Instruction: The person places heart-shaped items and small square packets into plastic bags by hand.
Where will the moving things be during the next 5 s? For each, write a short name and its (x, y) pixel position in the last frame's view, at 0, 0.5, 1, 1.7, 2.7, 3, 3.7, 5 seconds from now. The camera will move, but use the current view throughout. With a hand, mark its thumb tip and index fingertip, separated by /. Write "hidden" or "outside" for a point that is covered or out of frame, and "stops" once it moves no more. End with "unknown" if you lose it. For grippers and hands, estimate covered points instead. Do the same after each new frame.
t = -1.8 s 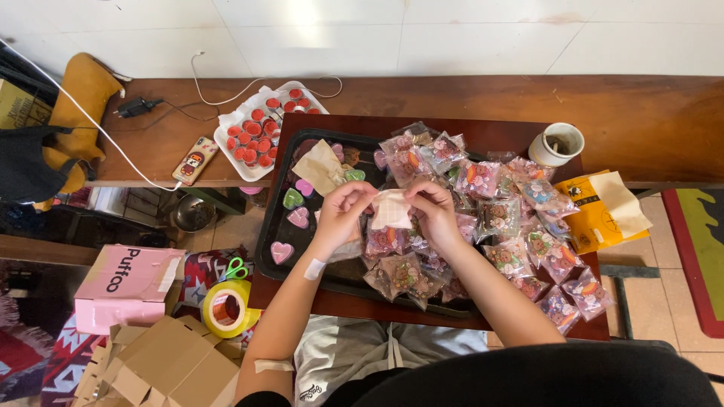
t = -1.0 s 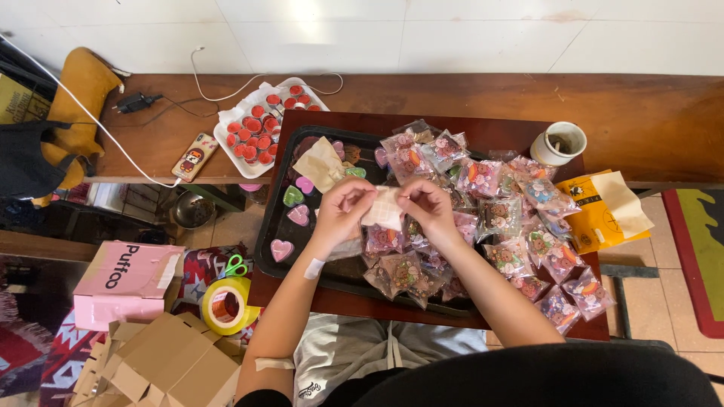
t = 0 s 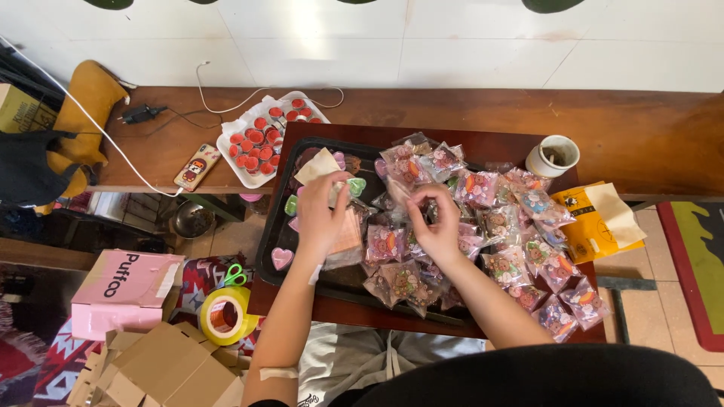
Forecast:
small pale pink checkered plastic bag: (345, 230) (345, 230) (345, 230) (345, 230) (345, 230) (345, 230) (342, 215) (343, 210)
green heart-shaped candle: (356, 187) (356, 187) (352, 183) (374, 185) (378, 181) (379, 182) (376, 184) (371, 197)
beige paper napkin: (318, 166) (318, 166) (323, 170) (363, 165) (352, 168) (342, 175) (350, 198) (354, 180)
stack of pink checkered bags: (345, 240) (345, 240) (345, 240) (345, 240) (345, 240) (345, 240) (342, 232) (345, 219)
left hand: (350, 189)/(348, 177) (321, 186)/(304, 165) (330, 190)/(316, 165) (361, 193)/(358, 187) (353, 183)/(350, 179) (324, 182)/(327, 175) (353, 222)/(345, 197) (343, 180)/(346, 172)
right hand: (407, 202)/(413, 197) (387, 225)/(394, 219) (368, 186)/(350, 170) (373, 199)/(376, 172) (372, 198)/(378, 171) (374, 197)/(375, 169) (371, 200)/(372, 170) (368, 206)/(367, 182)

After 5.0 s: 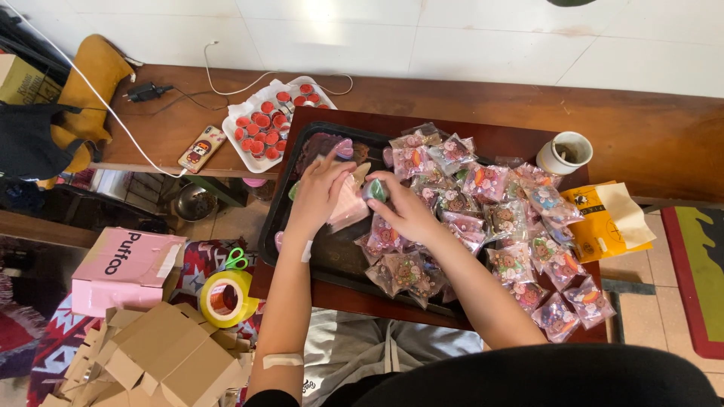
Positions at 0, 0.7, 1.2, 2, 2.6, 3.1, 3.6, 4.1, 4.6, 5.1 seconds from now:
small pale pink checkered plastic bag: (346, 203) (345, 201) (340, 196) (335, 193) (333, 192) (318, 182) (329, 172) (345, 178) stops
green heart-shaped candle: (374, 191) (373, 192) (371, 199) (373, 195) (371, 201) (367, 209) (370, 198) (378, 179) (381, 172) (378, 180)
beige paper napkin: (359, 173) (339, 165) (342, 168) (340, 167) (346, 165) (339, 169) stops
left hand: (346, 173)/(350, 165) (348, 179)/(351, 161) (335, 168)/(339, 152) (307, 157)/(309, 149) (322, 158)/(325, 148) (297, 155)/(298, 146) (319, 163)/(307, 142) (350, 182)/(346, 172) (348, 177)/(345, 167) (353, 179)/(348, 172)
right hand: (371, 200)/(371, 176) (369, 198)/(371, 184) (364, 202)/(370, 195) (366, 200)/(374, 192) (361, 208)/(368, 189) (358, 219)/(372, 203) (361, 212)/(368, 188) (373, 195)/(380, 164) (380, 189)/(387, 161) (387, 183)/(387, 165)

